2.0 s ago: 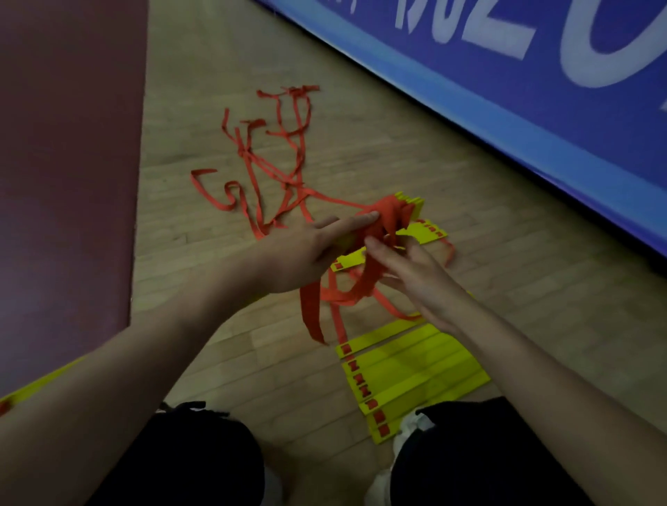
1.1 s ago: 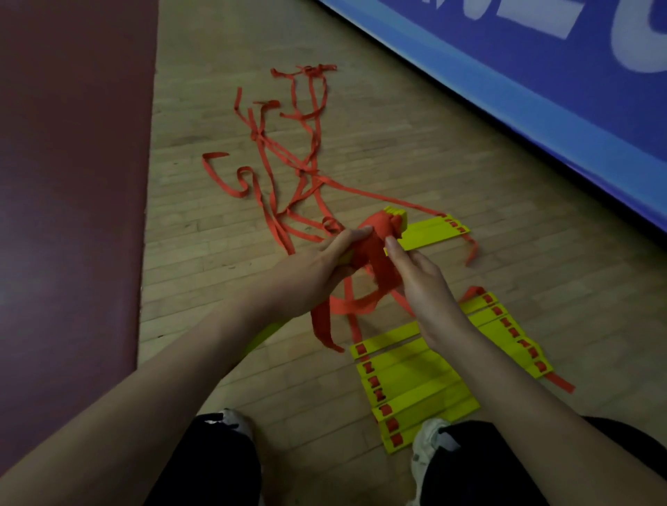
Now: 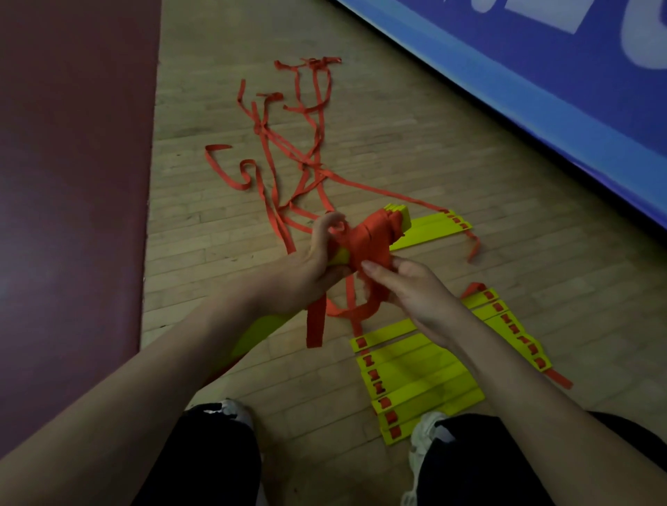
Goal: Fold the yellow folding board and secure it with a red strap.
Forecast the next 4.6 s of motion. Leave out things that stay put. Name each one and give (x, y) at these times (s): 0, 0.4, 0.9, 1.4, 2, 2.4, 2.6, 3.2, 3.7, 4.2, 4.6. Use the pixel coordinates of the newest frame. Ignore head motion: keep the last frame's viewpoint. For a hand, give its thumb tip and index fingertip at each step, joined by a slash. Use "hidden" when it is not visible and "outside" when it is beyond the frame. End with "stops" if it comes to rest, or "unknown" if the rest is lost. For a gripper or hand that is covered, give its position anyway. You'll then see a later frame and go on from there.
folded yellow slat bundle: (321, 273) (308, 270) (319, 278) (332, 279) (313, 271) (316, 267) (327, 268) (341, 267) (334, 248) (332, 251) (335, 263)
red strap: (377, 282) (373, 274) (388, 291) (408, 295) (391, 279) (394, 281) (398, 283) (406, 281) (388, 278) (403, 279) (409, 280)
left hand: (349, 266)/(348, 220) (343, 260)/(329, 235) (346, 273)/(361, 274) (350, 273)/(342, 272) (331, 249)/(321, 263) (331, 240)/(331, 270) (332, 248)/(327, 290) (357, 278)/(353, 251) (342, 257)/(334, 245) (347, 243)/(348, 242) (344, 249)/(347, 272)
right hand: (362, 264)/(355, 266) (358, 264)/(358, 275) (355, 277)/(350, 237) (387, 226)/(404, 248) (365, 249)/(370, 252) (371, 243)/(379, 243) (360, 249)/(370, 241) (381, 226)/(388, 250) (363, 242)/(368, 248) (376, 229)/(382, 232) (376, 243)/(362, 246)

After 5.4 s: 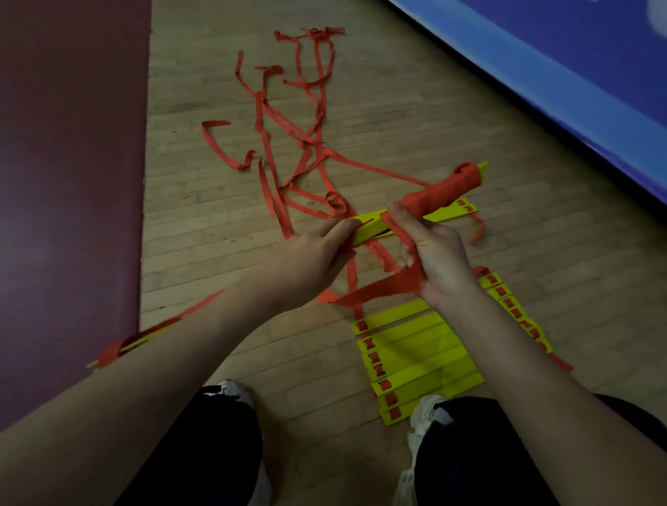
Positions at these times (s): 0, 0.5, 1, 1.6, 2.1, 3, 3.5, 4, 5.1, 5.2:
folded yellow slat bundle: (318, 250) (332, 227) (337, 240) (347, 251) (344, 246) (336, 224) (355, 231) (351, 241) (347, 220) (347, 223)
red strap: (414, 266) (392, 255) (411, 264) (419, 258) (410, 259) (397, 253) (409, 265) (418, 266) (403, 256) (404, 255)
left hand: (358, 249)/(358, 216) (339, 235)/(340, 222) (343, 233)/(351, 229) (372, 260)/(368, 228) (357, 250)/(360, 218) (336, 220)/(332, 227) (343, 230)/(352, 258) (369, 259)/(353, 250) (341, 227)/(332, 238) (342, 223)/(340, 237)
right hand: (386, 205)/(396, 231) (369, 214)/(374, 232) (385, 215)/(388, 217) (397, 198)/(407, 238) (386, 206)/(381, 224) (380, 213)/(387, 230) (384, 225)/(356, 223) (401, 202)/(414, 233) (380, 213)/(400, 227) (379, 210)/(399, 218)

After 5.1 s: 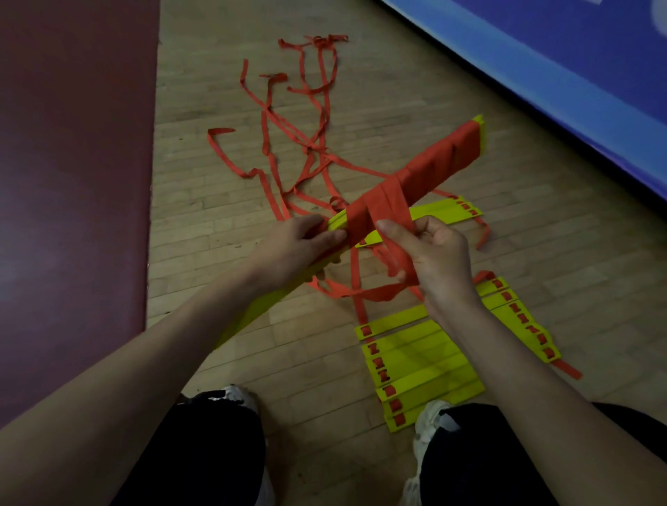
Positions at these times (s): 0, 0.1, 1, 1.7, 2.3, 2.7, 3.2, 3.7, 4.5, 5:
folded yellow slat bundle: (349, 225) (348, 229) (375, 245) (361, 224) (368, 214) (364, 200) (400, 200) (377, 222) (367, 202) (399, 201)
red strap: (404, 261) (406, 260) (417, 261) (415, 259) (412, 253) (412, 249) (428, 260) (425, 253) (400, 248) (421, 258)
left hand: (343, 233)/(334, 243) (344, 229)/(341, 243) (374, 274)/(369, 233) (351, 239)/(373, 192) (351, 235)/(363, 203) (353, 222)/(352, 215) (357, 232)/(380, 229) (368, 242)/(367, 210) (356, 217)/(347, 219) (367, 216)/(388, 237)
right hand: (381, 219)/(401, 232) (380, 215)/(401, 223) (398, 207)/(405, 240) (395, 212)/(390, 229) (381, 215)/(386, 220) (378, 208)/(387, 205) (378, 233)/(371, 214) (395, 201)/(411, 226) (376, 215)/(385, 223) (399, 215)/(376, 225)

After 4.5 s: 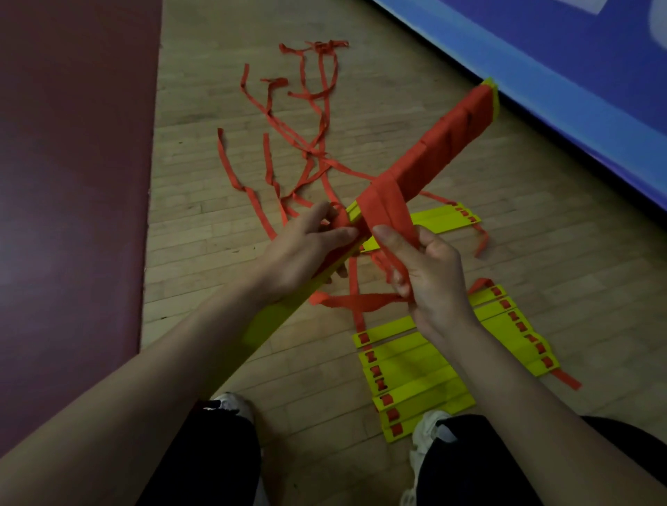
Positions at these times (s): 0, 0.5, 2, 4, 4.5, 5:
folded yellow slat bundle: (365, 214) (397, 216) (363, 228) (372, 224) (394, 215) (418, 204)
red strap: (398, 261) (419, 274) (413, 272) (412, 270) (423, 267) (434, 265)
left hand: (354, 229)/(345, 230) (364, 230)/(385, 251) (356, 227)/(353, 235) (360, 228)/(361, 249) unknown
right hand: (374, 228)/(382, 236) (397, 232)/(374, 238) (381, 226)/(389, 235) (386, 224)/(397, 241) unknown

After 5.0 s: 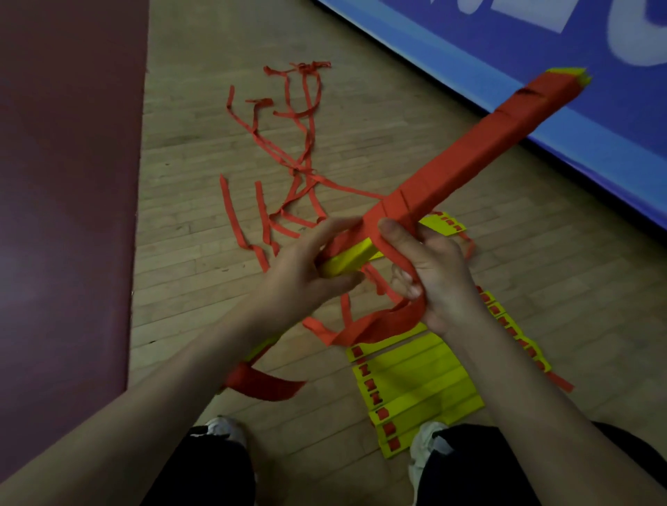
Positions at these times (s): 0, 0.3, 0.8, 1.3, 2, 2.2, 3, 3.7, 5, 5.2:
folded yellow slat bundle: (394, 219) (376, 235) (395, 223) (408, 238) (392, 221) (382, 213) (405, 232) (395, 209) (442, 209) (421, 195)
red strap: (413, 276) (402, 284) (415, 279) (418, 290) (413, 288) (414, 285) (421, 293) (413, 287) (420, 292) (417, 284)
left hand: (365, 277)/(362, 223) (353, 282)/(350, 230) (365, 286)/(359, 263) (367, 282)/(341, 273) (352, 282)/(345, 240) (355, 273)/(353, 252) (370, 291)/(361, 258) (350, 287)/(346, 217) (373, 289)/(364, 231) (355, 274)/(353, 213)
right hand: (381, 222)/(386, 239) (365, 230)/(372, 241) (383, 236)/(387, 233) (386, 226)/(402, 254) (368, 233)/(375, 245) (372, 231)/(383, 235) (388, 220)/(409, 253) (379, 229)/(388, 231) (394, 211)/(406, 243) (392, 216)/(394, 227)

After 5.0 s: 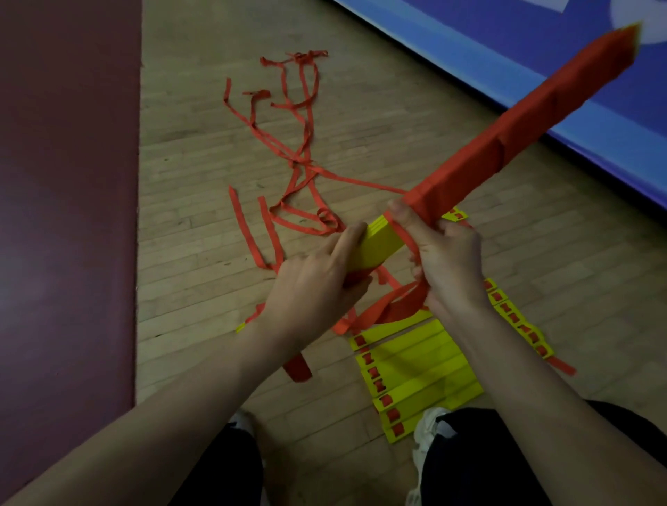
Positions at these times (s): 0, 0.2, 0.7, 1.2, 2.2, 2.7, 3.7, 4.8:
folded yellow slat bundle: (440, 193) (419, 179) (387, 180) (424, 174) (421, 193) (381, 192) (458, 167) (408, 161)
left hand: (373, 275)/(363, 218) (355, 261)/(351, 199) (342, 260)/(337, 201) (350, 279)/(361, 273) (344, 284)/(347, 220) (347, 272)/(334, 220) (370, 253)/(383, 248) (380, 264)/(370, 232)
right hand: (392, 197)/(405, 228) (390, 201)/(392, 213) (370, 219)/(386, 231) (392, 212)/(358, 215) (382, 203)/(393, 234) (368, 227)/(398, 232) (385, 210)/(398, 222) (384, 225)/(405, 229)

